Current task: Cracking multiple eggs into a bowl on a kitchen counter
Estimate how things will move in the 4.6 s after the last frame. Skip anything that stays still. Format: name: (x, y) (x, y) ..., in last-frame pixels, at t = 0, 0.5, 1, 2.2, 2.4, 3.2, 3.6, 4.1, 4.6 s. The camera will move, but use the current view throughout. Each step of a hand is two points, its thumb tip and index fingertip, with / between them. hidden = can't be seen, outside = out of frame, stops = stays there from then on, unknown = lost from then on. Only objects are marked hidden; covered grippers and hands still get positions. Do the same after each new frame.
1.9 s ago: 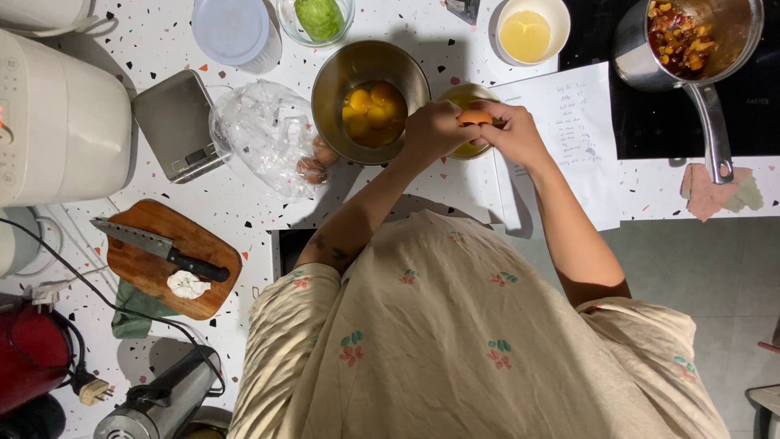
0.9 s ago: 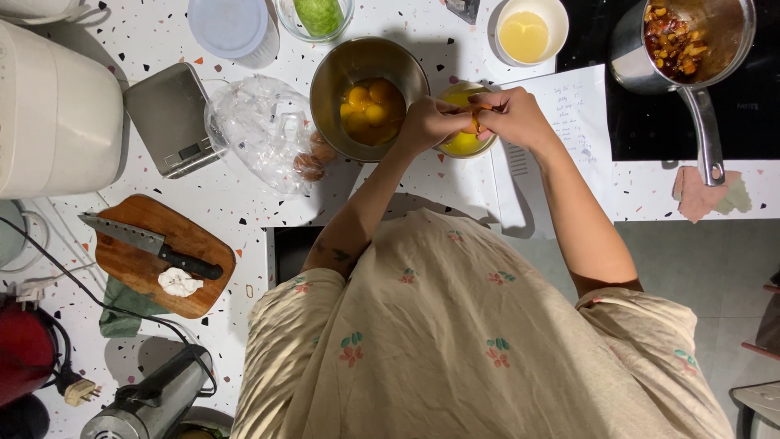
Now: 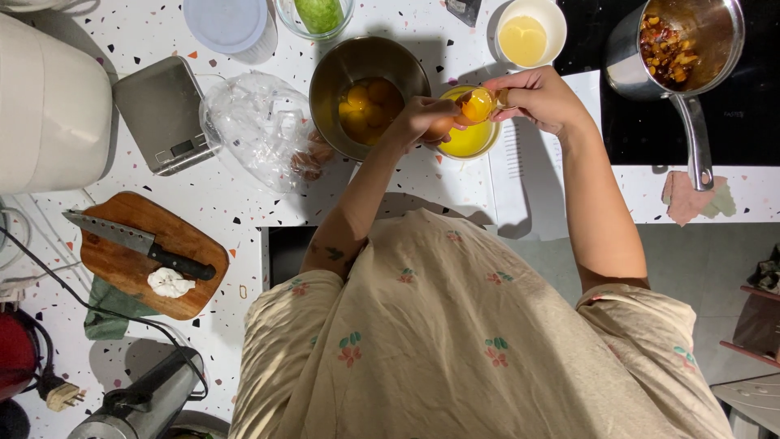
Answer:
brown egg: (475, 106) (471, 103) (472, 97) (408, 129) (413, 128) (461, 115) (473, 115) (468, 99) (436, 106)
small eggshell piece: (502, 98) (519, 114) (524, 115) (226, 215) (173, 251) stops
egg yolk: (479, 104) (474, 102) (475, 96) (444, 94) (449, 96) (469, 109) (479, 117) stops
left hand: (459, 107)/(459, 115) (455, 107)/(453, 118) (456, 101)/(465, 105) (400, 90)/(407, 108) (395, 88)/(398, 108) (457, 112)/(450, 128) (482, 122)/(459, 97) (466, 113)/(448, 71) (437, 113)/(430, 83)
right hand: (503, 102)/(483, 87) (518, 122)/(501, 98) (519, 122)/(506, 100) (193, 258)/(196, 241) (154, 256)/(123, 227) (502, 92)/(480, 98) (496, 93)/(474, 97) (485, 100)/(477, 97) (484, 94)/(477, 92)

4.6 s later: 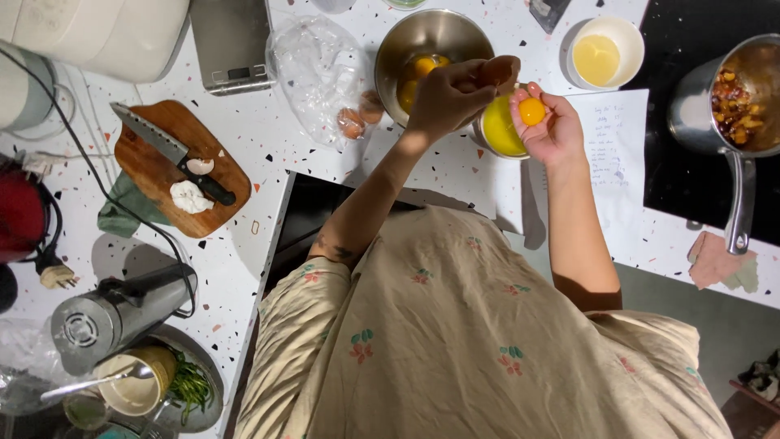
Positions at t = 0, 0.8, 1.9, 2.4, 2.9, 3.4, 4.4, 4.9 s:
brown egg: (498, 72) (174, 128) (157, 184) stops
egg yolk: (531, 111) (533, 110) (533, 110) (521, 117) (513, 119) (528, 114) (525, 60) hidden
brown egg: hidden hidden (501, 129) (496, 124) (492, 120) (511, 116) (410, 139) (356, 151)
left hand: (493, 91)/(493, 62) (185, 140)/(186, 137) (519, 94)/(522, 101) (506, 99)/(525, 90) (506, 95)/(517, 94) (531, 93)/(535, 91) (529, 162)/(539, 128) (379, 149)/(386, 125)
right hand: (539, 94)/(533, 89) (539, 94)/(532, 87) (549, 86)/(532, 80) (561, 82)/(540, 81) (550, 87)/(531, 100) (549, 100)/(522, 92) (542, 29)/(513, 36) (367, 61)/(360, 59)

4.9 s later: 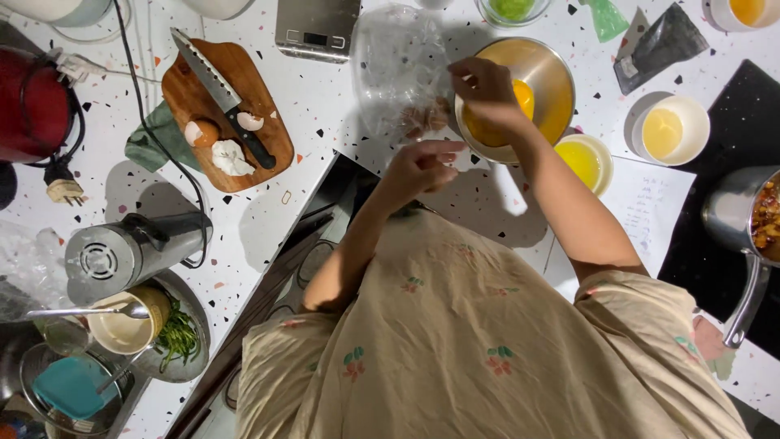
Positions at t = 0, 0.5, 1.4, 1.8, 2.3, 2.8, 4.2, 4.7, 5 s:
brown egg: (428, 165) (352, 149) (360, 151) (359, 150) (350, 130) (376, 124) (538, 148) (378, 155) (373, 177)
brown egg: (413, 122) hidden hidden (401, 137) (443, 147) (573, 210) (635, 174) (441, 141) (429, 138)
clear plastic bag: (401, 73) (390, 86) (391, 88) (379, 102) (385, 117) stops
left hand: (453, 171)/(463, 148) (356, 127)/(367, 107) (362, 128)/(376, 114) (358, 129)/(362, 129) (350, 108)/(348, 118) (360, 90)/(354, 108) (551, 118)/(556, 133) (395, 162)/(370, 141) (392, 182)/(371, 164)
right hand: (457, 77)/(449, 72) (402, 121)/(417, 125) (400, 126)/(407, 131) (393, 160)/(410, 124) (448, 129)/(436, 133) (557, 209)/(578, 195) (637, 178)/(640, 152) (433, 161)/(439, 118) (400, 139)/(393, 122)

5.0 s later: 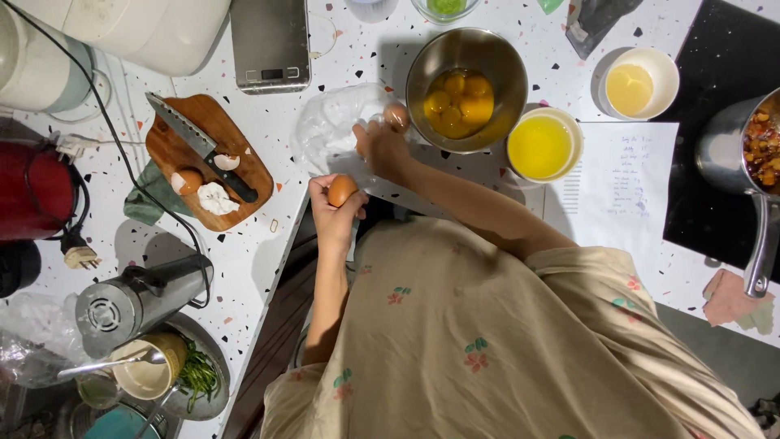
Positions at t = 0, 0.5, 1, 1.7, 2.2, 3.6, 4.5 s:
brown egg: (342, 190) (451, 157) (549, 163) (549, 150) (546, 145) (552, 139) (549, 111)
brown egg: (390, 143) (373, 141) stops
eggshell half with yolk: hidden hidden hidden hidden hidden (556, 148) (573, 143)
left hand: (361, 192)/(338, 179) (462, 175)/(452, 138) (536, 185)/(535, 138) (541, 159)/(536, 149) (535, 148)/(531, 150) (550, 137)/(537, 141) (543, 129)/(546, 101)
right hand: (372, 149)/(361, 135) (467, 160)/(466, 137) (539, 179)/(546, 151) (539, 158)/(546, 137) (536, 153)/(541, 129) (564, 160)/(559, 129) (571, 149)/(575, 125)

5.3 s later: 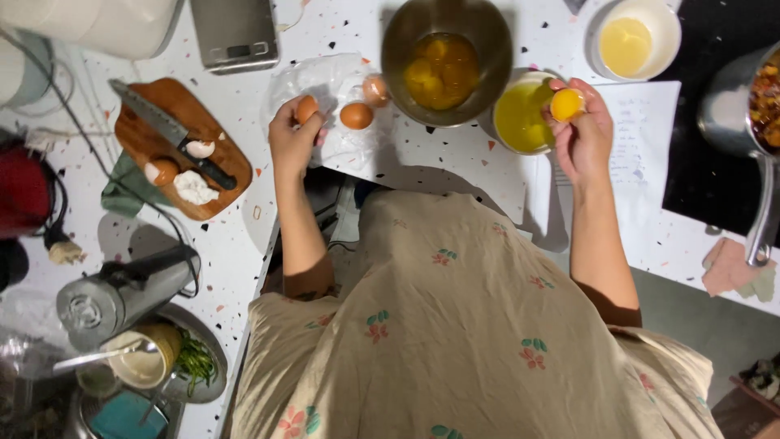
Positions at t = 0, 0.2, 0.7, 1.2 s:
brown egg: (305, 111) (210, 132) (176, 168) (183, 172)
left hand: (317, 117)/(312, 98) (231, 125)/(217, 119) (196, 168)/(140, 159) (498, 118)/(500, 101)

